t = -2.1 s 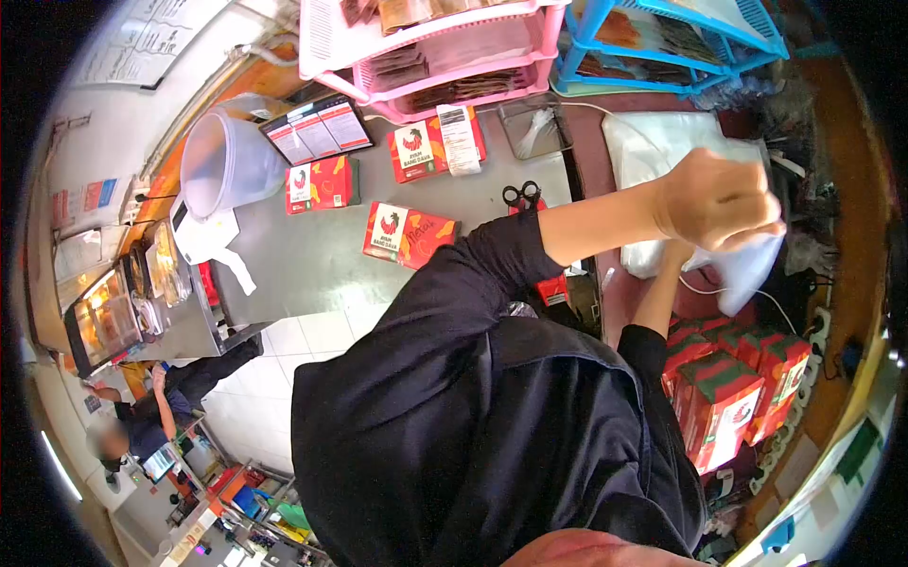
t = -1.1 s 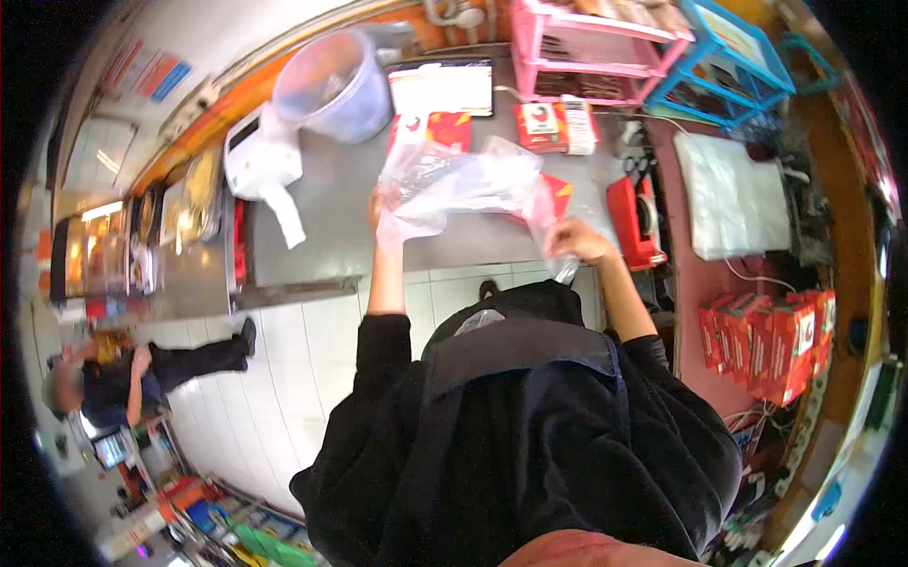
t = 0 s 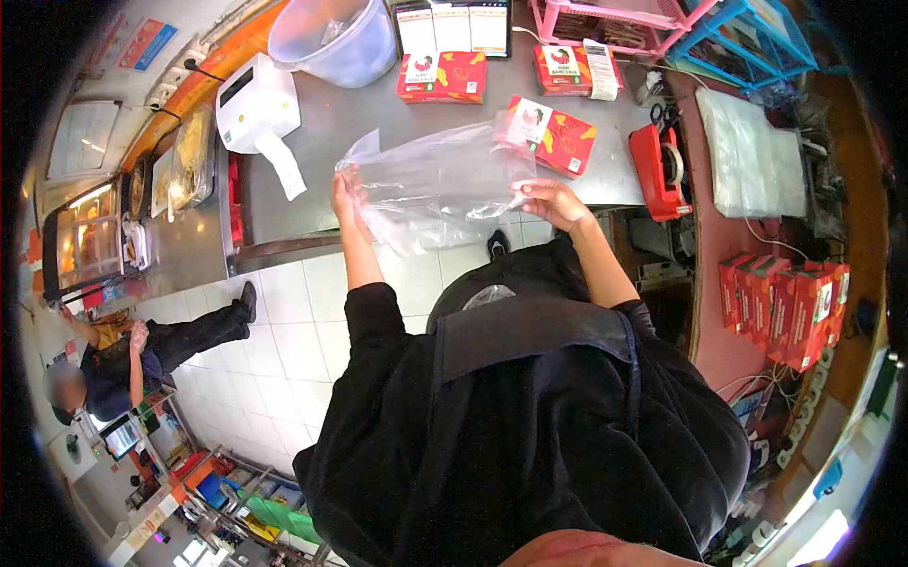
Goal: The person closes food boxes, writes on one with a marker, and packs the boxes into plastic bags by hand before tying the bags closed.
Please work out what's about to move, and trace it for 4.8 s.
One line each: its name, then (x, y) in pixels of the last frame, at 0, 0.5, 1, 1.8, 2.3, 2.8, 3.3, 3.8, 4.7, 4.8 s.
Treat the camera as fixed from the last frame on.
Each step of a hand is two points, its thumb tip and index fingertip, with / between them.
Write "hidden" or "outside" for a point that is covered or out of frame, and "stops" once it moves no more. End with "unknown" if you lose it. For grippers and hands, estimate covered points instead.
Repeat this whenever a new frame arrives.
clear plastic bag: (433, 187) (423, 198) (425, 178) (355, 215) (413, 125) (349, 159) (305, 143) (331, 137) (298, 126) (338, 140)
red food box: (441, 77) (441, 77) (441, 77) (441, 77) (441, 77) (436, 78) (362, 76) (438, 133) (445, 142) (451, 142)
left hand: (340, 173)/(343, 168) (490, 193)/(485, 208) (315, 203)/(324, 204) (279, 181)/(280, 176) (383, 208)/(334, 184) (294, 221)/(289, 186) (320, 207)/(300, 151) (327, 193)/(325, 134) (344, 137)/(339, 120) (404, 163)/(405, 128)
right hand: (523, 188)/(513, 186) (466, 215)/(476, 207) (598, 169)/(594, 147) (490, 146)/(428, 136) (528, 103)/(529, 69) (434, 89)/(413, 52) (327, 112)/(346, 39) (391, 135)/(430, 110) (408, 147)/(442, 120) (412, 147)/(443, 118)

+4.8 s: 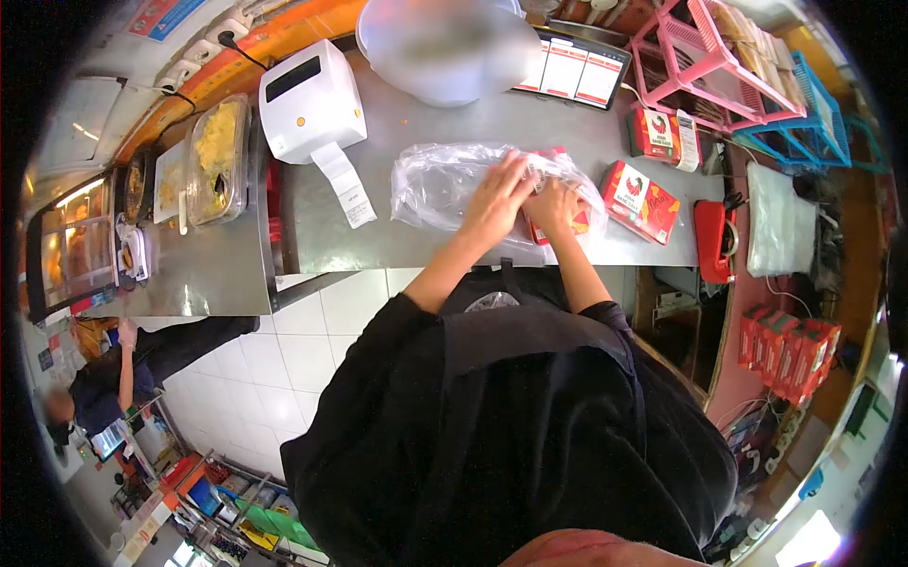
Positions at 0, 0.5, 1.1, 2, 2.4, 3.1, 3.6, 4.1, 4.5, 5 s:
clear plastic bag: (490, 198) (503, 202) (497, 205) (521, 205) (512, 182) (521, 185) (529, 188) stops
red food box: (640, 201) (640, 201) (637, 186) (493, 193) (501, 198) (501, 198) (501, 198) (501, 198) (501, 198) hidden
red food box: (812, 362) (812, 362) (812, 362) (812, 362) (812, 362) (806, 365) (813, 384) (646, 295) (571, 186) (534, 190)
red food box: hidden hidden hidden hidden hidden (793, 368) (742, 355) (625, 327) (539, 201) (578, 187)
left hand: (514, 214)/(525, 179) (499, 235)/(477, 171) (434, 225)/(420, 184) (477, 211)/(455, 169) (446, 195)/(446, 147) (823, 331)/(815, 339) (824, 365)/(820, 356) (611, 275)/(591, 236) (559, 134)/(555, 139) (518, 196)/(487, 164)
right hand: (520, 196)/(552, 170) (518, 201)/(549, 166) (625, 202)/(637, 135) (539, 197)/(570, 164) (713, 260)/(713, 218) (803, 401)/(802, 384) (805, 415)/(801, 402) (683, 324)/(659, 286) (585, 227)/(594, 216) (537, 241)/(578, 196)

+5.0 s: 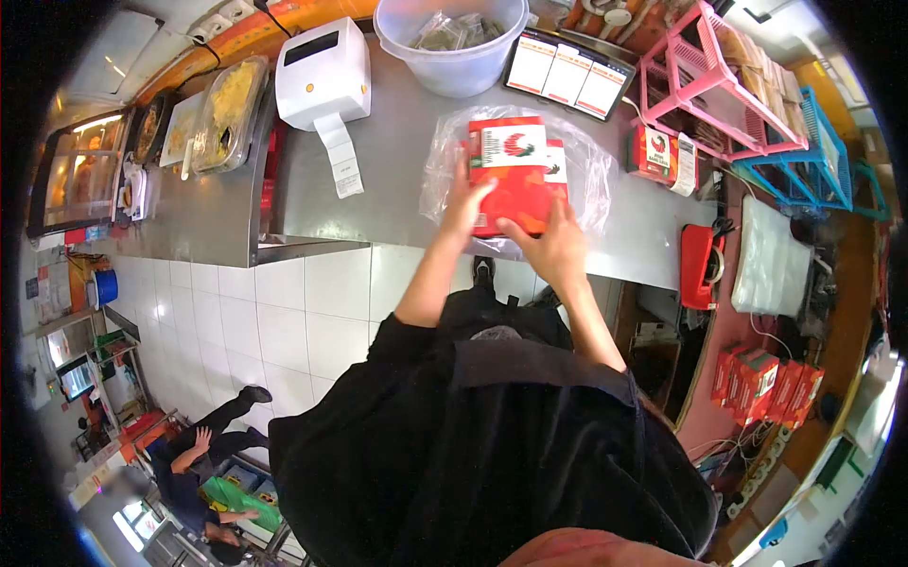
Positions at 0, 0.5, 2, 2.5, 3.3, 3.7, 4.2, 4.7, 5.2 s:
clear plastic bag: (516, 184) (516, 184) (516, 184) (516, 184) (516, 184) (516, 184) (502, 202) (507, 175) (503, 182)
red food box: (509, 173) (477, 181) (480, 186) (480, 186) hidden hidden hidden hidden hidden
red food box: (555, 177) (544, 182) (724, 291) hidden hidden hidden hidden hidden hidden
red food box: (802, 393) hidden (805, 319) (561, 175) (464, 175) (473, 170) stops
red food box: hidden hidden (784, 337) (518, 190) (545, 174) stops
left hand: (494, 179)/(472, 147) (454, 183)/(442, 168) (815, 342)/(827, 298) (531, 126)/(538, 132) (446, 155)/(425, 123) (456, 149)/(430, 115) (423, 229)/(415, 212) (415, 89)/(410, 72) (475, 162)/(466, 128)
right hand: (505, 223)/(555, 187) (507, 224)/(513, 183) (805, 366)/(802, 350) (592, 233)/(612, 223) (461, 268)/(476, 207) (535, 218)/(548, 167) (612, 220)/(603, 216) (598, 157)/(590, 152) (581, 177)/(563, 142)

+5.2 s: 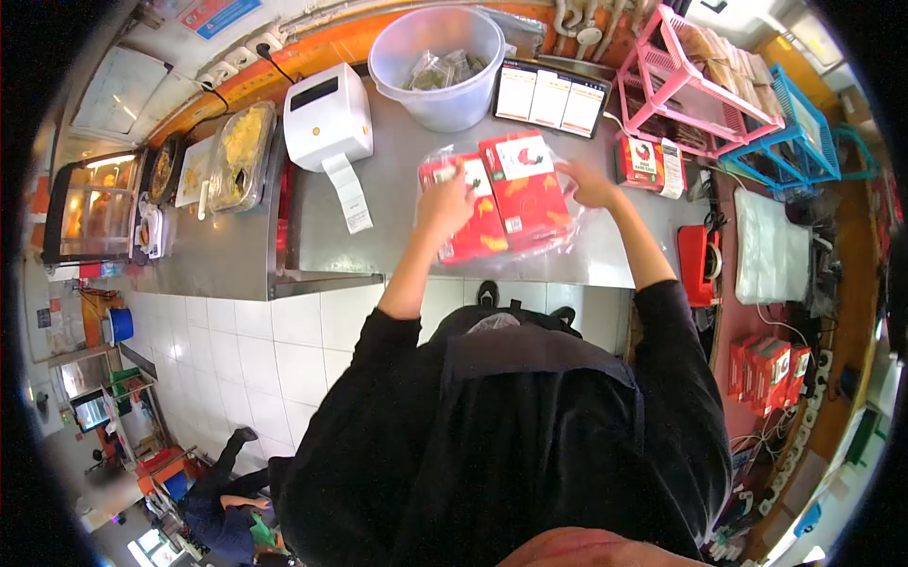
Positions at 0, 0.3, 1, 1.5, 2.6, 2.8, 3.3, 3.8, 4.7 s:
clear plastic bag: (499, 206) (503, 190) (495, 204) (471, 199) (611, 212) stops
bunch of clear plastic gloves: hidden hidden hidden hidden hidden (825, 304) (844, 277) (806, 240) (792, 226)
left hand: (470, 189)/(459, 159) (515, 171)/(509, 150) (383, 123)/(389, 79) (372, 223)/(362, 97) (597, 199)/(591, 180) (737, 196)/(732, 173) (843, 280)/(843, 263) (809, 231)/(810, 219) (794, 222)/(794, 219)
right hand: (570, 193)/(551, 162) (560, 146)/(536, 132) (645, 167)/(656, 152) (595, 216)/(604, 117) (830, 293)/(838, 299) (837, 297)/(838, 297) (858, 269)/(856, 271) (818, 297)/(818, 305) (847, 275)/(842, 270)

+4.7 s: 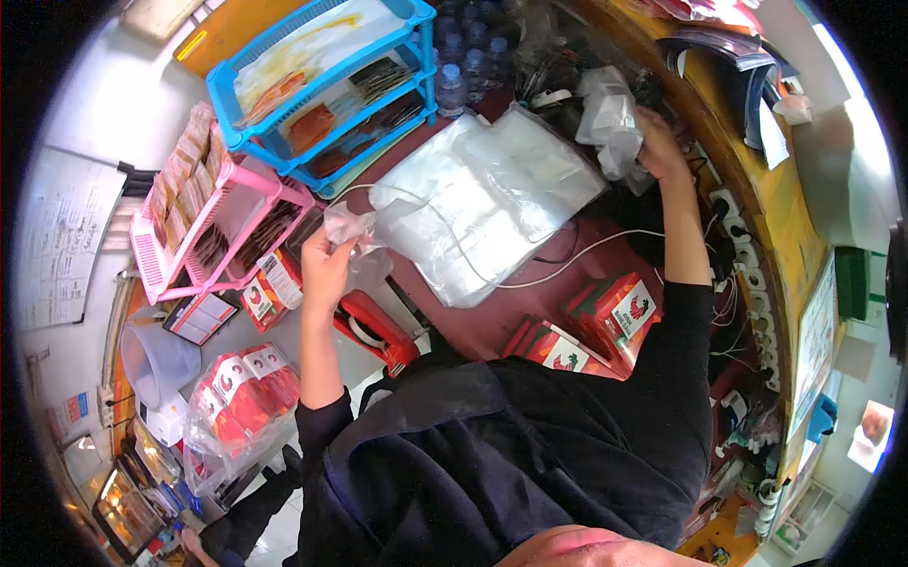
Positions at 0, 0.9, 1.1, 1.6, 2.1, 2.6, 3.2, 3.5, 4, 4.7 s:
bunch of clear plastic gloves: (357, 244) (386, 231) (382, 205) (407, 292) (393, 280) (365, 292) (418, 248) (432, 270) (400, 261) (393, 274)
left hand: (354, 236)/(359, 224) (323, 232)/(344, 225) (404, 231)/(408, 206) (407, 313)/(411, 283) (395, 289)/(400, 277) (378, 301)/(380, 286) (441, 269)/(437, 234) (437, 271)/(440, 260) (404, 262)/(391, 240) (397, 282)/(388, 252)
right hand: (627, 106)/(614, 106) (454, 161)/(436, 173) (419, 227)/(412, 209) (633, 143)/(636, 142) (632, 143)/(636, 142) (629, 135)/(632, 133) (514, 184)/(507, 168) (614, 122)/(633, 129) (687, 133)/(687, 136) (634, 147)/(647, 158)

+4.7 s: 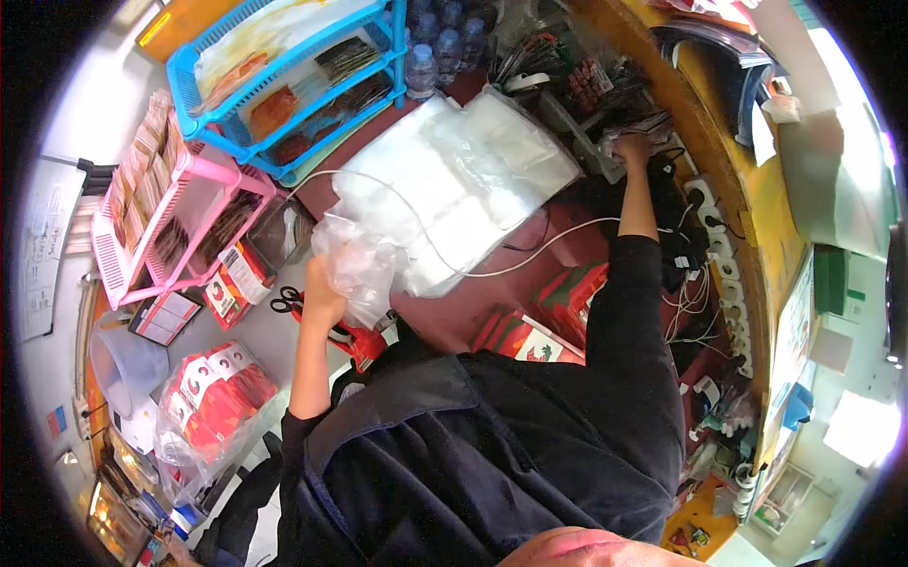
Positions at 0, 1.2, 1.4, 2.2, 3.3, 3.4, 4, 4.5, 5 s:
clear plastic bag: (210, 414) (210, 414) (210, 414) (210, 414) (210, 417) (206, 410) (223, 370) (211, 399) (227, 373)
bunch of clear plastic gloves: (357, 266) (318, 290) (311, 286) (190, 393) (232, 505) (213, 494) hidden hidden hidden
left hand: (362, 275)/(353, 244) (313, 319)/(300, 279) (308, 326)/(291, 289) (195, 395)/(198, 377) (242, 526)/(215, 523) (210, 524)/(179, 529) (149, 502)/(127, 496) (148, 499)/(122, 487) (205, 459)/(155, 435)
right hand: (609, 134)/(622, 145) (665, 117)/(666, 111) (674, 113)/(677, 108) (230, 420)/(205, 415) (229, 483)/(218, 469) (193, 494)/(187, 476) (201, 426)/(194, 421) (198, 418)/(191, 405) (233, 422)/(180, 381)

